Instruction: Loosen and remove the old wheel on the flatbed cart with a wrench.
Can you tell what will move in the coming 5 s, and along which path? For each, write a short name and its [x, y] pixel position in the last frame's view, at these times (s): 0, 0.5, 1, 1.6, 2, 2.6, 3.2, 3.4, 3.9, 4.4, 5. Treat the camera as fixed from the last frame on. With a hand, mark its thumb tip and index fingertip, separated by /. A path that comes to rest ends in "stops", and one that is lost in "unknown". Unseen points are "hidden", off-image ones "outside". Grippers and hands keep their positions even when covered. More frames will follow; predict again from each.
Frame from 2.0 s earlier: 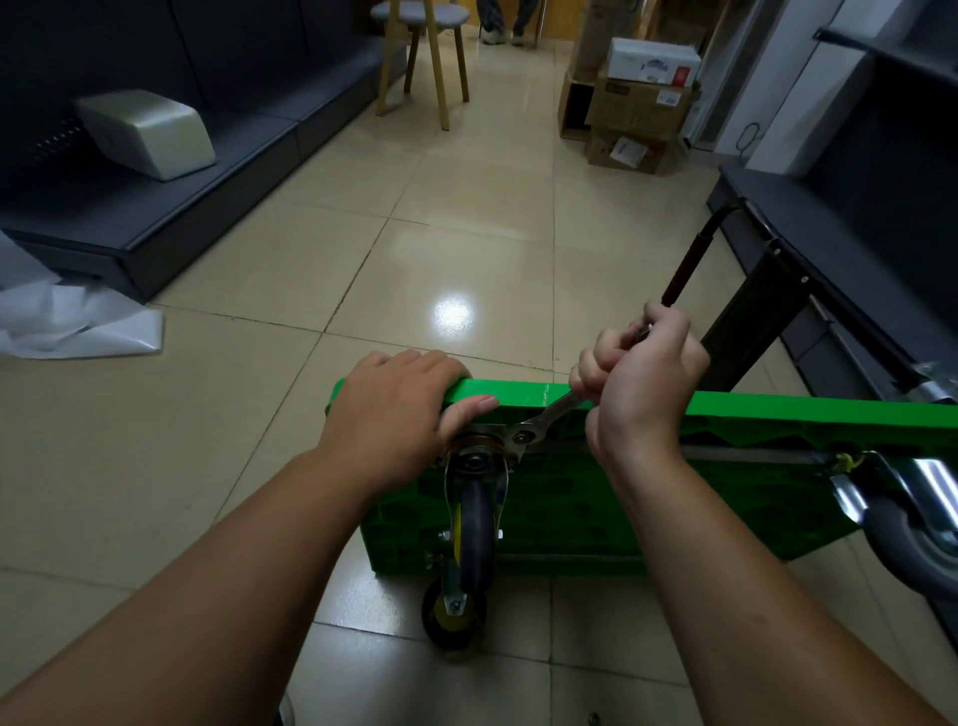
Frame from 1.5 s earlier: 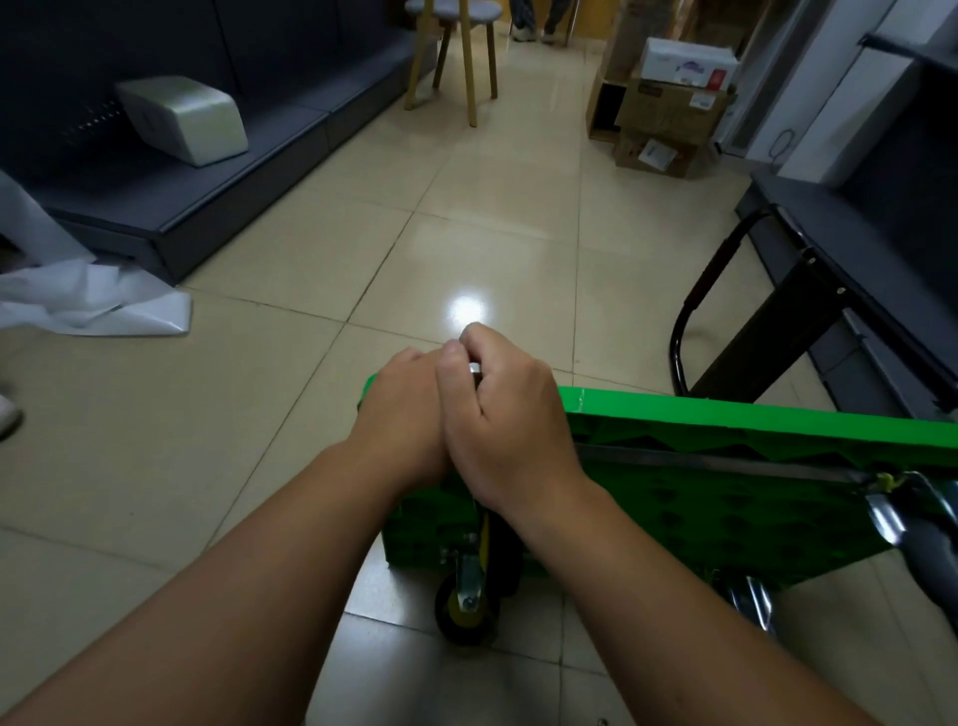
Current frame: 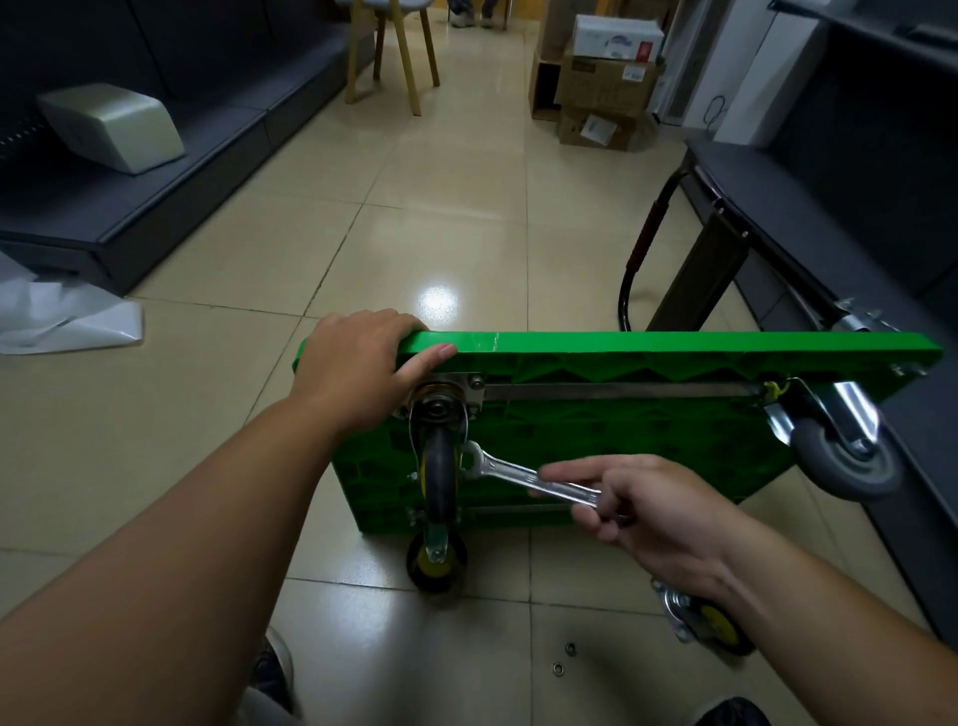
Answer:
silver open-ended wrench: [542, 482] [536, 436] [524, 428] [524, 419] [529, 408] [548, 364] [572, 373] [535, 442] [513, 425] [549, 380] [556, 429]
right hand: [603, 514]/[542, 487] [553, 462]/[551, 441] [528, 440]/[528, 447] [526, 426]/[523, 444] [528, 410]/[542, 430] [529, 365]/[578, 357] [558, 394]/[580, 399] [538, 450]/[543, 463] [511, 425]/[508, 448] [524, 369]/[563, 378] [552, 429]/[561, 434]

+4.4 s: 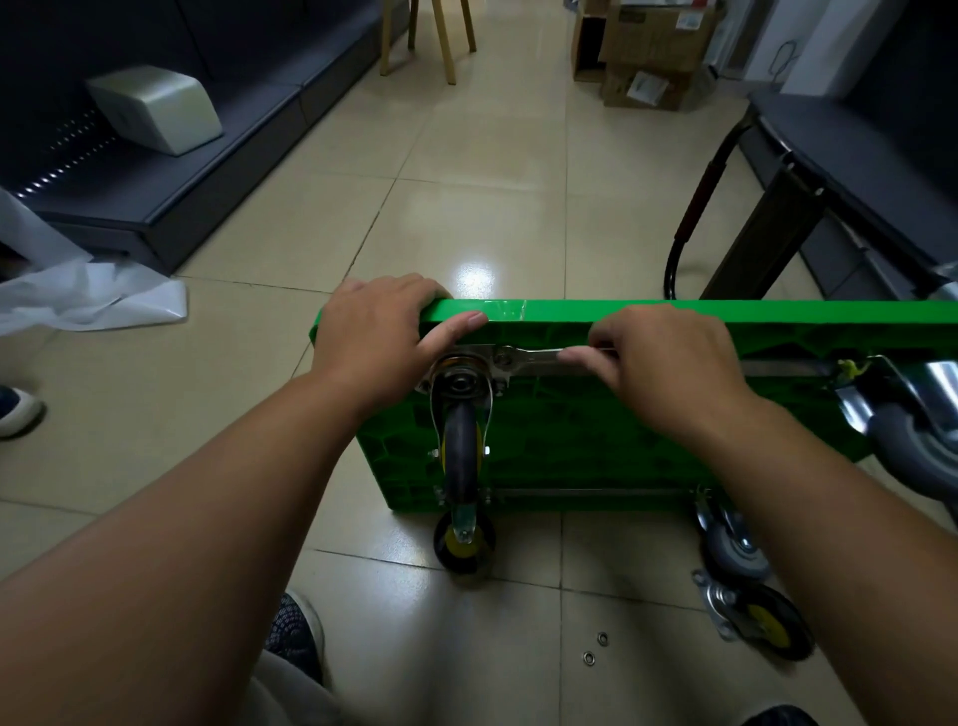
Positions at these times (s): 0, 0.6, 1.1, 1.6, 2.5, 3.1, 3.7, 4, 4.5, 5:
silver open-ended wrench: [581, 356] [589, 410] [550, 402] [575, 359] [547, 412] [526, 408] [557, 329] [556, 322] [540, 409] [529, 404]
right hand: [553, 343]/[598, 354] [584, 410]/[595, 416] [550, 403]/[555, 410] [562, 353]/[602, 354] [546, 413]/[556, 424] [521, 398]/[527, 411] [550, 314]/[554, 322] [538, 324]/[565, 321] [543, 407]/[551, 418] [523, 397]/[532, 411]

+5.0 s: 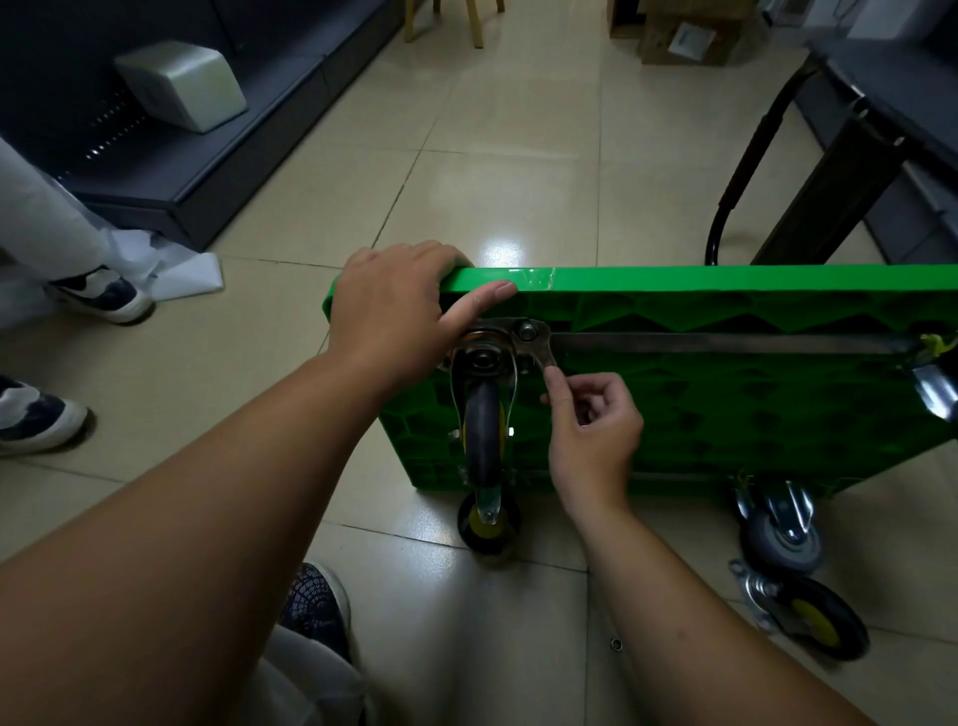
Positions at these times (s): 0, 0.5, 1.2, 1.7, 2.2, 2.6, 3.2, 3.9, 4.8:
silver open-ended wrench: [558, 382] [605, 322] [612, 389] [548, 389] [596, 360] [591, 291] [597, 428] [569, 376] [621, 391]
left hand: [509, 274]/[464, 273] [511, 275]/[465, 276] [512, 277]/[463, 277] [509, 278]/[463, 278] [510, 275]/[464, 278] [513, 280]/[467, 277] [508, 282]/[464, 281] [478, 287]/[486, 257] [455, 331]/[475, 268]
right hand: [552, 374]/[562, 389] [579, 304]/[631, 301] [607, 380]/[612, 395] [544, 379]/[549, 394] [577, 346]/[611, 359] [573, 289]/[589, 276] [593, 405]/[590, 421] [561, 359]/[578, 373] [605, 381]/[628, 395]

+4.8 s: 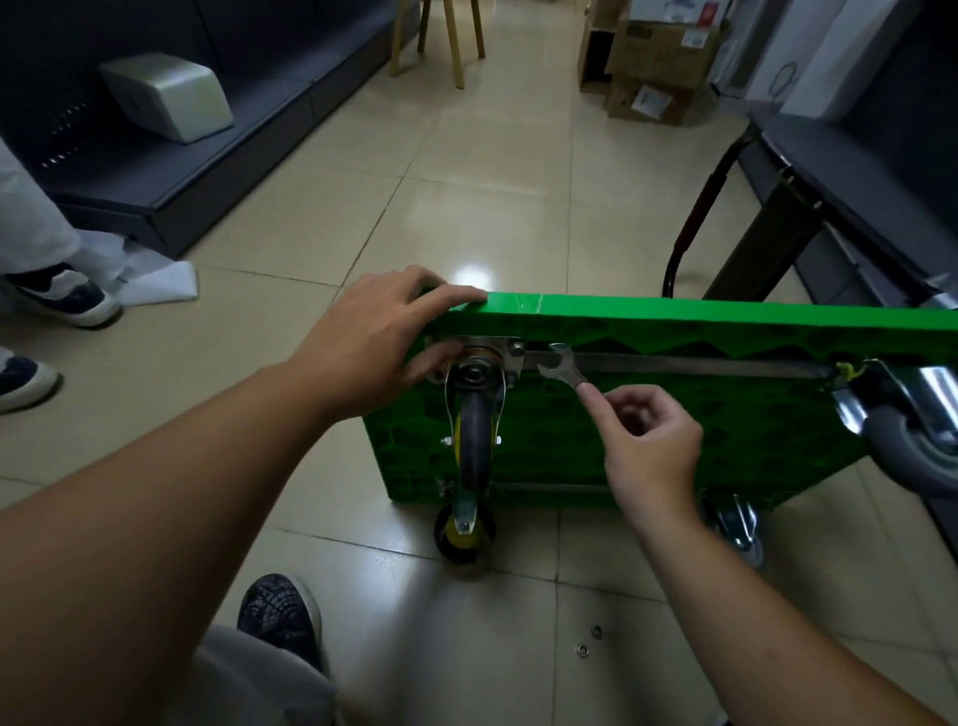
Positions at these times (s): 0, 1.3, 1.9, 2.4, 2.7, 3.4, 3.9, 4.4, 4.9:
silver open-ended wrench: [596, 401] [582, 322] [565, 411] [548, 396] [547, 391] [575, 329] [583, 399] [550, 389] [533, 397]
left hand: [452, 342]/[471, 287] [470, 352]/[478, 284] [472, 350]/[474, 283] [471, 346]/[472, 282] [469, 348]/[472, 283] [472, 351]/[476, 282] [463, 334]/[471, 283] stops
right hand: [582, 392]/[601, 404] [555, 331]/[593, 313] [561, 401]/[573, 417] [542, 384]/[552, 397] [533, 381]/[550, 395] [548, 337]/[598, 324] [568, 388]/[591, 406] [534, 375]/[550, 391] [524, 381]/[534, 401]

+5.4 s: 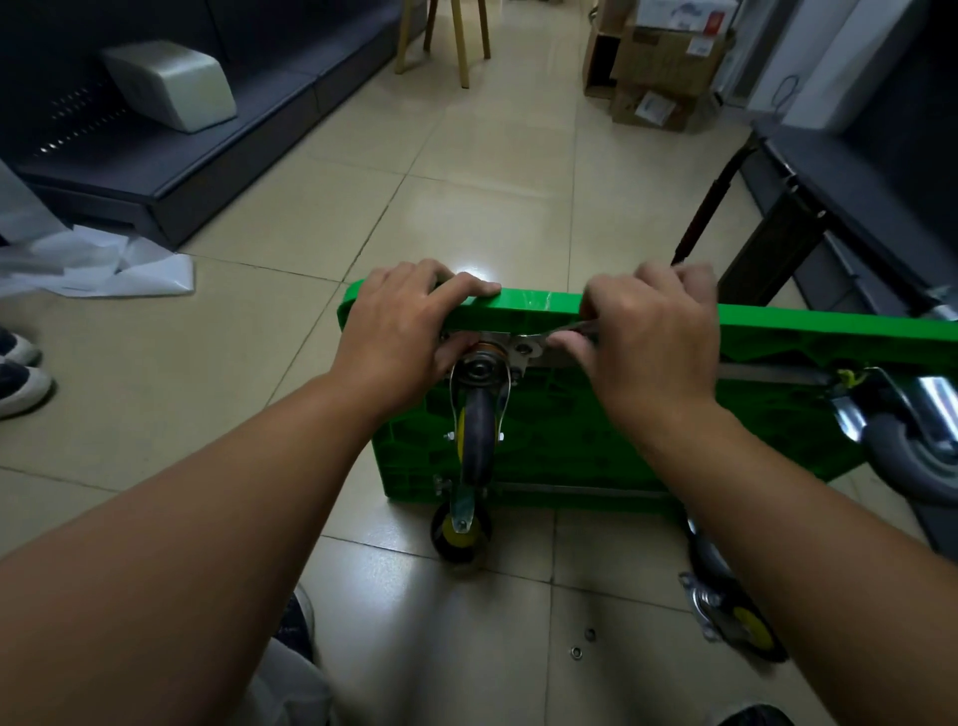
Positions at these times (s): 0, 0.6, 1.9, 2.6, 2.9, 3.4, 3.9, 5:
silver open-ended wrench: [588, 326] [583, 406] [594, 345] [552, 392] [549, 391] [586, 374] [617, 336] [530, 615]
left hand: [470, 329]/[479, 280] [467, 333]/[475, 281] [487, 351]/[481, 285] [490, 348]/[480, 283] stops
right hand: [551, 334]/[597, 317] [565, 396]/[580, 413] [562, 338]/[593, 346] [541, 385]/[552, 405] [538, 383]/[550, 402] [561, 364]/[595, 377] [565, 337]/[619, 322] [529, 630]/[526, 623]

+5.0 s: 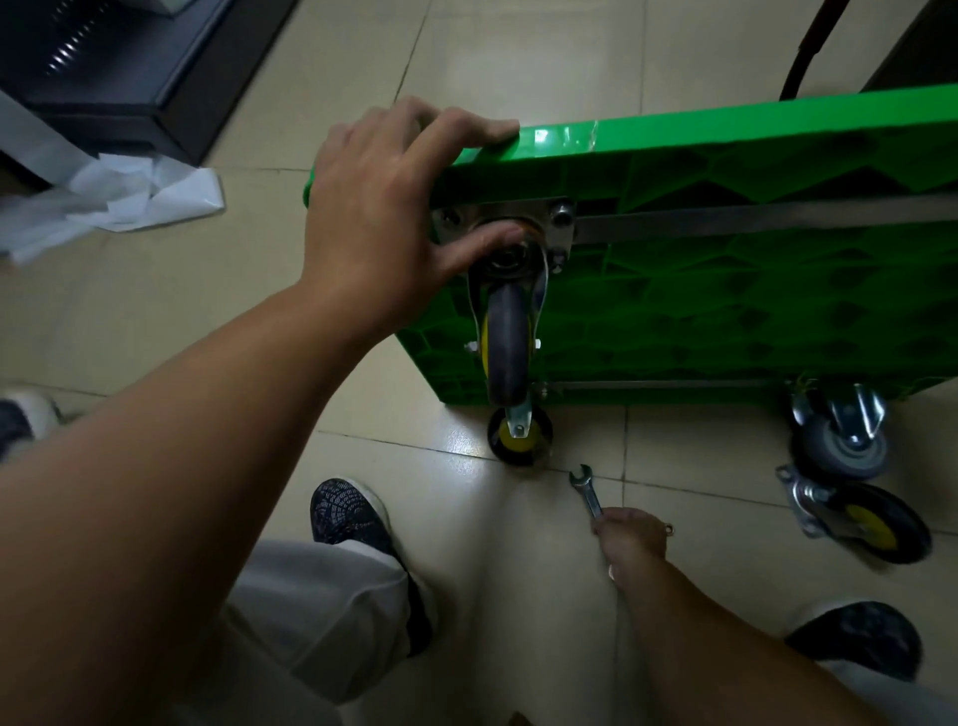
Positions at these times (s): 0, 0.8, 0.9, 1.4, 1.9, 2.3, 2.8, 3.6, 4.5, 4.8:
silver open-ended wrench: [597, 518] [585, 527] [585, 526] [585, 528] [578, 553] stops
right hand: [599, 527]/[595, 520] [588, 528]/[587, 533] [587, 528]/[591, 539] [582, 524]/[596, 545] [691, 238]/[669, 285] [580, 160]/[583, 251] [568, 204]/[563, 240] [547, 213]/[579, 210] [548, 206]/[564, 228] [557, 197]/[571, 222]

